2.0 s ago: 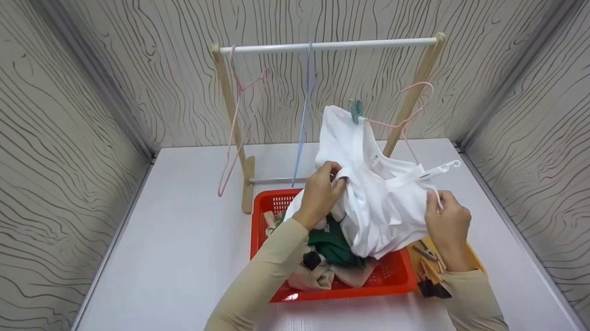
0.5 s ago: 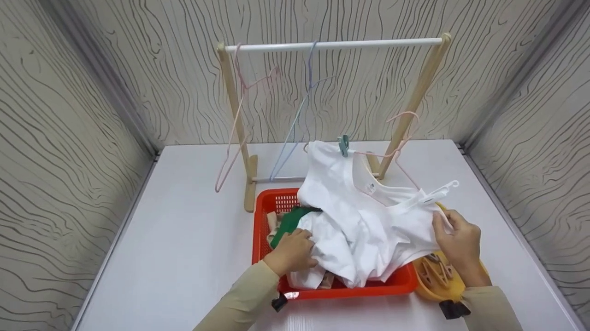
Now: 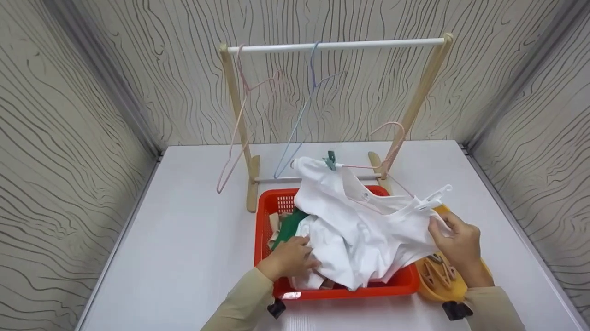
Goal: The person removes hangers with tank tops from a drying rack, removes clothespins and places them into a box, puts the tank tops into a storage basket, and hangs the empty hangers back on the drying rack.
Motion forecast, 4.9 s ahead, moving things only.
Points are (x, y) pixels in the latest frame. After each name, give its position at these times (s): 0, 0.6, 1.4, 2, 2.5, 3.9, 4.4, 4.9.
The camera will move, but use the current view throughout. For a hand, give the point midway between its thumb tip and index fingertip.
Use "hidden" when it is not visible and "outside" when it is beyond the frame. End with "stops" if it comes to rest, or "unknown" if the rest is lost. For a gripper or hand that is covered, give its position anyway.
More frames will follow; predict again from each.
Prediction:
white tank top: (355, 232) (348, 237) (342, 236) (339, 237) stops
pink wire hanger: (378, 169) (358, 183) (341, 181) (338, 182) (336, 183) (339, 187) (341, 190) (342, 192)
white clothespin: (434, 198) (434, 198) (434, 198) (434, 198) (434, 198) (434, 198) (394, 194) (394, 196)
left hand: (325, 267) (321, 267) (302, 247) (286, 232) (273, 209) (286, 212) stops
right hand: (440, 230) (424, 230) (411, 219) (405, 219) (402, 219) (406, 220) (402, 212) (401, 211)

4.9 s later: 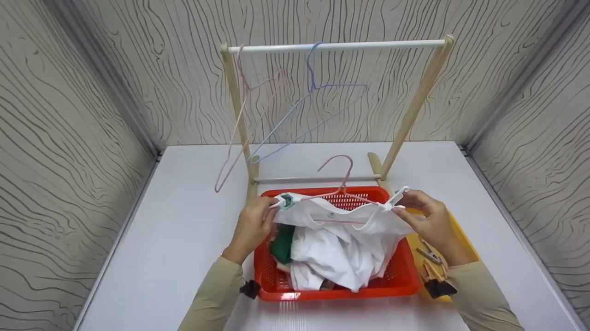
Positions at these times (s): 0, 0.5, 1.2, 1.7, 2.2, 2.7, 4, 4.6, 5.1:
white clothespin: (396, 198) (397, 202) (404, 201) (415, 198) (430, 202) (450, 213) (429, 226) (412, 234) hidden
right hand: (401, 212) (400, 216) (408, 212) (416, 214) (433, 217) (454, 226) (430, 239) (418, 249) unknown

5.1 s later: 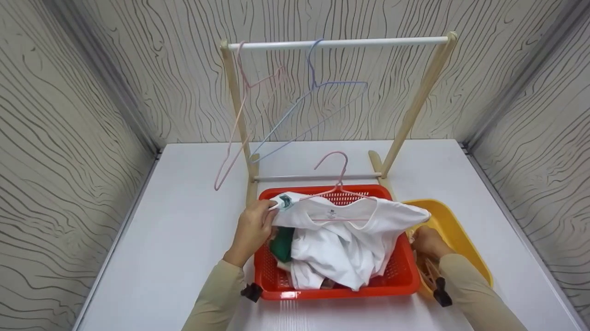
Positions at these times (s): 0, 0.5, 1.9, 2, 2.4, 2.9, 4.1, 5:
white tank top: (341, 238) (341, 239) (341, 238) (340, 238) (341, 239) (338, 239) (331, 253) (329, 254)

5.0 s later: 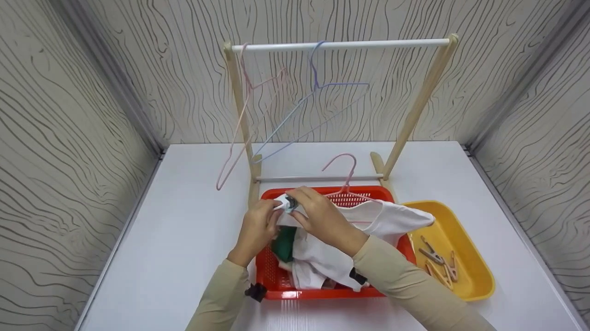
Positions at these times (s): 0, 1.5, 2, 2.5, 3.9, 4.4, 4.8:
white tank top: (330, 255) (327, 256) (331, 254) (337, 244) (341, 239) stops
teal clothespin: (290, 202) (289, 209) (306, 212) (339, 214) (414, 224) (432, 229) (438, 231)
right hand: (294, 211) (294, 216) (311, 220) (345, 221) (422, 230) (438, 236) (441, 240)

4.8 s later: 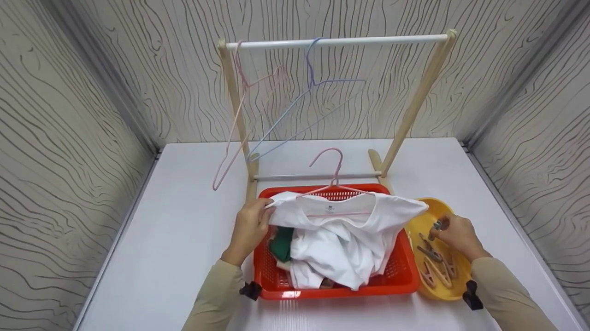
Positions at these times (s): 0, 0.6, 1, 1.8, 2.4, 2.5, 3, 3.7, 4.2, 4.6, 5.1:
pink wire hanger: (334, 187) (335, 188) (336, 188) (335, 187) (335, 187) (335, 187) (335, 188) (335, 189) (321, 192) (314, 192) (305, 190)
teal clothespin: (436, 228) (433, 234) (431, 237) (436, 240) stops
left hand: (282, 214) (282, 215) (282, 215) (282, 215) (281, 214) (281, 214) (280, 214) (280, 215) (289, 211) (294, 209) (286, 208)
right hand: (440, 237) (440, 243) (440, 244) (435, 230) (425, 219) (422, 217) (413, 214) (394, 213) (384, 214) (376, 215) (400, 209)

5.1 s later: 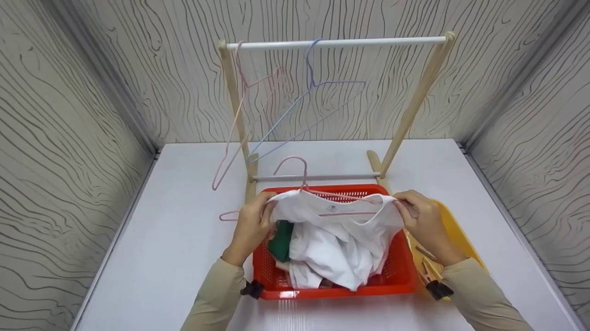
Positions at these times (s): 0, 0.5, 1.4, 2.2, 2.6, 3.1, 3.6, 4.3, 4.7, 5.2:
pink wire hanger: (304, 190) (301, 191) (294, 186) (309, 197) (314, 201) (314, 201) (318, 203) stops
left hand: (286, 209) (282, 209) (279, 206) (290, 214) (296, 218) (295, 217) (299, 218) stops
right hand: (398, 210) (414, 209) (399, 227) (358, 272) (356, 272) (362, 267) (371, 250) (387, 233) stops

